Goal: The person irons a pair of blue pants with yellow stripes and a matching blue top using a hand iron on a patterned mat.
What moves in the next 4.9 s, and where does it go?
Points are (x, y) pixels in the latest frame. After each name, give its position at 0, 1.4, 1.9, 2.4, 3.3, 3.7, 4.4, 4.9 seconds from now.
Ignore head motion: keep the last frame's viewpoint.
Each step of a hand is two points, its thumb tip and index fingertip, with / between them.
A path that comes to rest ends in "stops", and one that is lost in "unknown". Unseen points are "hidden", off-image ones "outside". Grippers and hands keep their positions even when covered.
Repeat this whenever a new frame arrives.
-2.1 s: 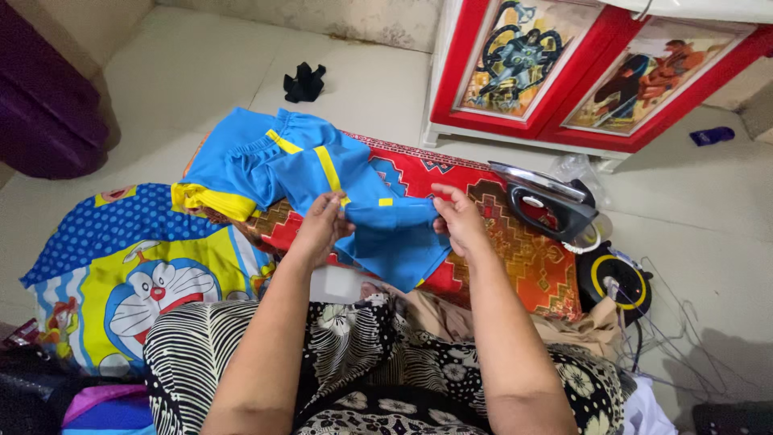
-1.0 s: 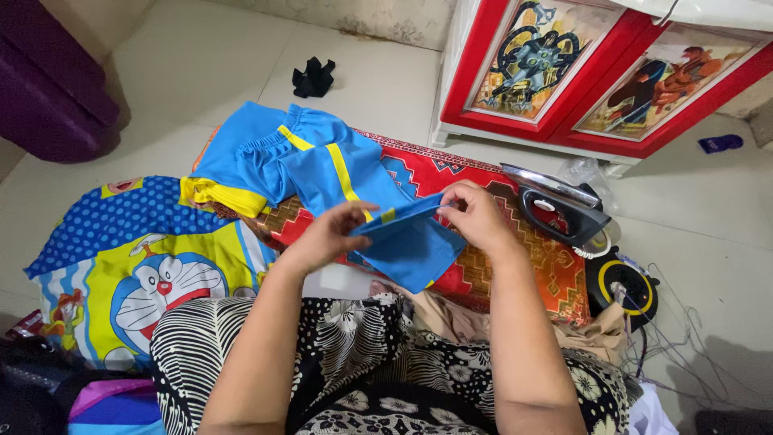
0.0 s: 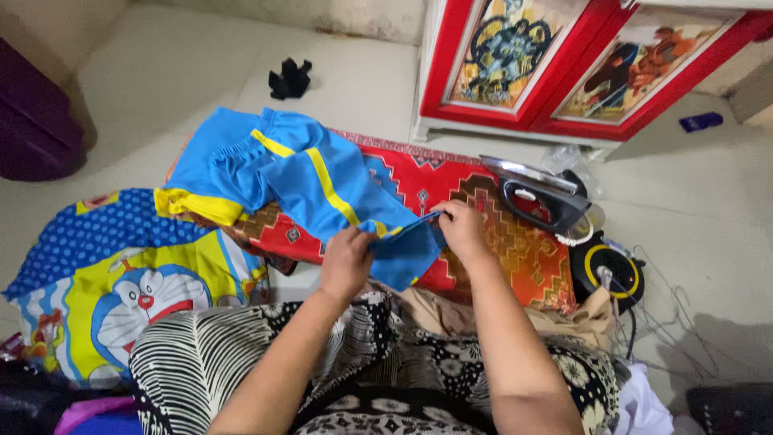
blue pants with yellow stripe: (332, 190) (333, 194) (339, 192) (336, 195) (338, 195) (335, 195) (347, 198) (347, 200)
left hand: (374, 248)/(378, 236) (388, 272)/(383, 270) (390, 265)/(389, 257) (382, 254)/(384, 257) (370, 243)/(362, 229) (373, 264)/(370, 261) (405, 276)/(405, 273) (430, 286)/(430, 285)
right hand: (442, 212)/(433, 205) (428, 226)/(430, 217) (431, 233)/(436, 226) (438, 232)/(439, 232) (422, 221)/(423, 220) (424, 230)/(428, 225) (456, 231)/(458, 225) (447, 274)/(438, 270)

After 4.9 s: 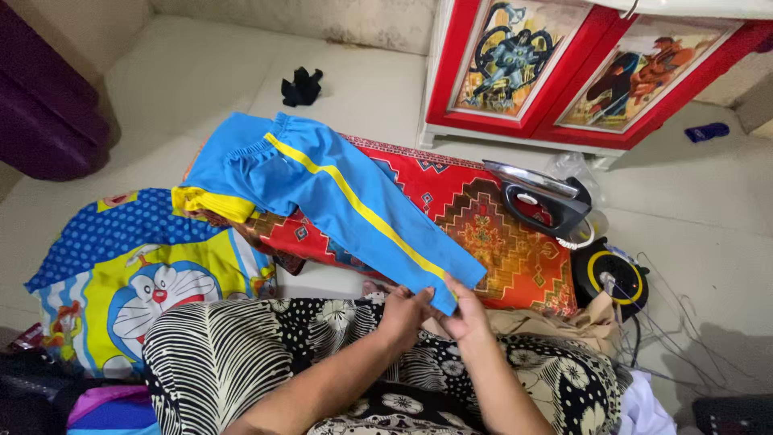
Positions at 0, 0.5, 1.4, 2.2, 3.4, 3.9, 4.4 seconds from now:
blue pants with yellow stripe: (353, 202) (374, 231) (480, 179) (402, 235) (380, 211) (382, 213) (389, 206)
left hand: (430, 284)/(430, 284) (343, 234)/(346, 225) (332, 95)/(343, 90) (353, 209)/(341, 214) (365, 258)/(365, 261) (371, 262)/(373, 259) (377, 279)/(382, 268)
right hand: (447, 274)/(439, 271) (523, 281)/(513, 268) (648, 286)/(624, 259) (496, 336)/(491, 319) (425, 233)/(438, 234) (428, 239)/(441, 235) (454, 241)/(457, 245)

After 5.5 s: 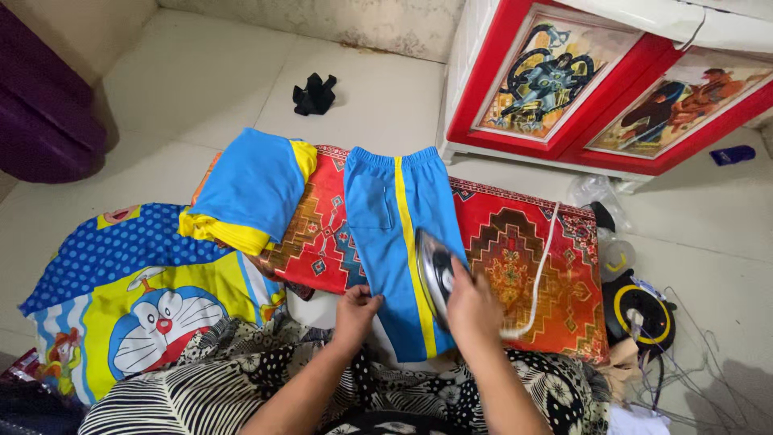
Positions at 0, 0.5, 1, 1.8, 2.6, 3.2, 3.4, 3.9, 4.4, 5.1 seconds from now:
blue pants with yellow stripe: (401, 248) (401, 246) (406, 250) (407, 251) (415, 236) (414, 248) (406, 234) (404, 241) stops
black and silver hand iron: (440, 278) (445, 282) (450, 220) (451, 245) (403, 284) (402, 305) (370, 277) (444, 292) (363, 204) (398, 239)
left hand: (381, 296)/(376, 294) (381, 299)/(376, 298) (380, 299)/(373, 298) (380, 296)/(374, 294) (400, 337)/(400, 335) (398, 345)/(396, 347) (396, 345)/(393, 347) (366, 294)/(354, 293) (346, 269)/(312, 240) (343, 266)/(324, 242)
right hand: (457, 284)/(454, 258) (464, 282)/(463, 257) (459, 203)/(464, 185) (460, 231)/(463, 212) (424, 274)/(414, 260) (419, 299)/(408, 278) (382, 261)/(373, 245) (454, 274)/(448, 253) (371, 192)/(368, 177) (406, 229)/(401, 214)

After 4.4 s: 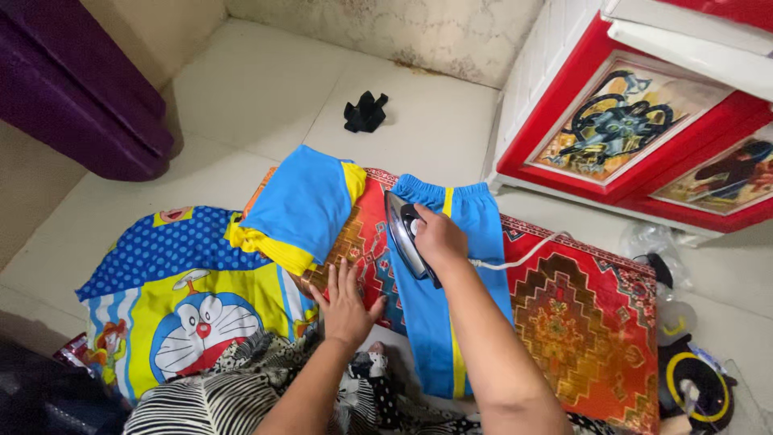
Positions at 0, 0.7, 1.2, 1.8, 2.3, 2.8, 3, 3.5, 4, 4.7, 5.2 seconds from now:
blue pants with yellow stripe: (449, 278) (449, 278) (449, 278) (449, 278) (449, 278) (449, 278) (454, 278) (453, 273) (455, 264) (456, 263) (446, 284)
black and silver hand iron: (411, 237) (446, 279) (480, 248) (493, 272) (511, 364) (528, 340) (469, 366) (431, 334) (413, 299) (434, 297) (499, 348)
left hand: (383, 298)/(353, 263) (381, 294)/(364, 266) (408, 312)/(377, 261) (407, 328)/(382, 263) (407, 328)/(385, 265) (408, 354)/(401, 337) (422, 365)/(418, 344) (417, 388)/(418, 383) (418, 386)/(420, 381) (417, 385)/(419, 379) (425, 370)/(424, 357)
right hand: (419, 222)/(417, 205) (452, 267)/(448, 249) (487, 234)/(491, 218) (503, 265)/(510, 243) (513, 351)/(518, 322) (520, 299)/(521, 274) (475, 338)/(466, 314) (437, 314)/(430, 291) (412, 276)/(408, 257) (432, 273)/(426, 253) (506, 339)/(510, 312)

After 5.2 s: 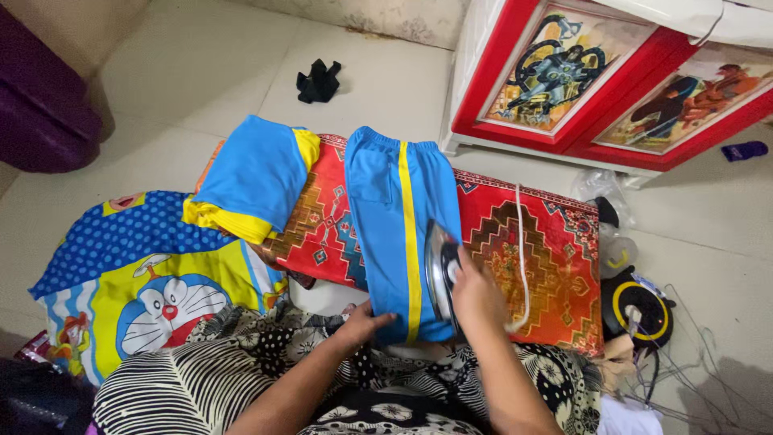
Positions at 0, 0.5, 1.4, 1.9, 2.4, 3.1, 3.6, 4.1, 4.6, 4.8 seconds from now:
blue pants with yellow stripe: (403, 233) (406, 230) (404, 237) (412, 249) (430, 243) (414, 235) (413, 227) stops
black and silver hand iron: (443, 271) (452, 254) (518, 256) (579, 276) stops
left hand: (393, 317)/(392, 308) (390, 313)/(393, 308) (380, 288)/(388, 295) (398, 305)/(420, 298) (398, 273)/(422, 260) (412, 280)/(419, 260) (404, 280)/(401, 257) (396, 277)/(400, 276) stops
right hand: (459, 274)/(461, 250) (459, 244)/(462, 224) (525, 234)/(524, 218) (463, 342)/(476, 309) (508, 335)/(513, 267) (483, 316)/(491, 305) (464, 309)/(467, 308) (490, 276)/(483, 274) (499, 272)/(491, 272) (499, 273)/(492, 273)

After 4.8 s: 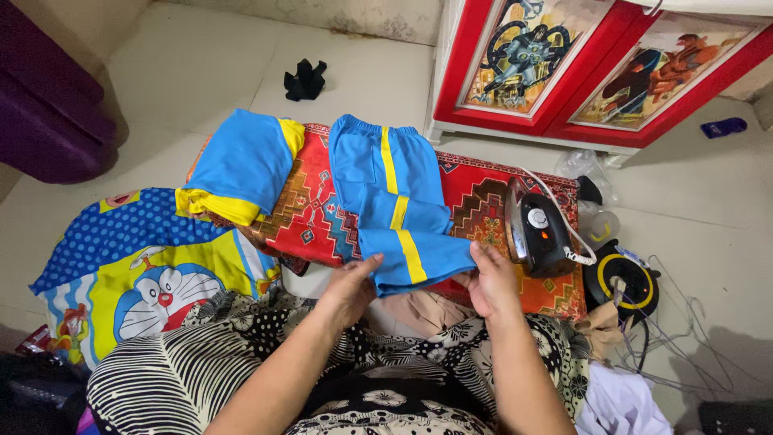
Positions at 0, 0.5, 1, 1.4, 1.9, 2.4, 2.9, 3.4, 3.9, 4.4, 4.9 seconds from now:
blue pants with yellow stripe: (397, 205) (395, 211) (396, 213) (397, 207) (417, 145) (396, 167) (388, 186) (390, 191) (380, 193) stops
black and silver hand iron: (537, 230) (537, 230) (537, 230) (537, 230) (537, 230) (537, 230) (537, 230) (518, 212) (410, 192) (425, 199) (432, 210)
left hand: (378, 257)/(381, 257) (380, 275)/(376, 277) (369, 267)/(366, 273) (375, 269)/(369, 268) (372, 171)/(336, 120) (380, 184)/(358, 145) (388, 253)/(373, 236) (395, 270)/(380, 255) (393, 276)/(380, 259) stops
right hand: (475, 244)/(470, 246) (462, 272)/(443, 276) (455, 287)/(445, 284) (463, 277)/(460, 275) (499, 161)/(504, 166) (474, 166)/(476, 167) (462, 239)/(466, 233) (534, 211)/(546, 188) (439, 213)/(434, 180) (452, 213)/(448, 188) (457, 228)/(456, 201)

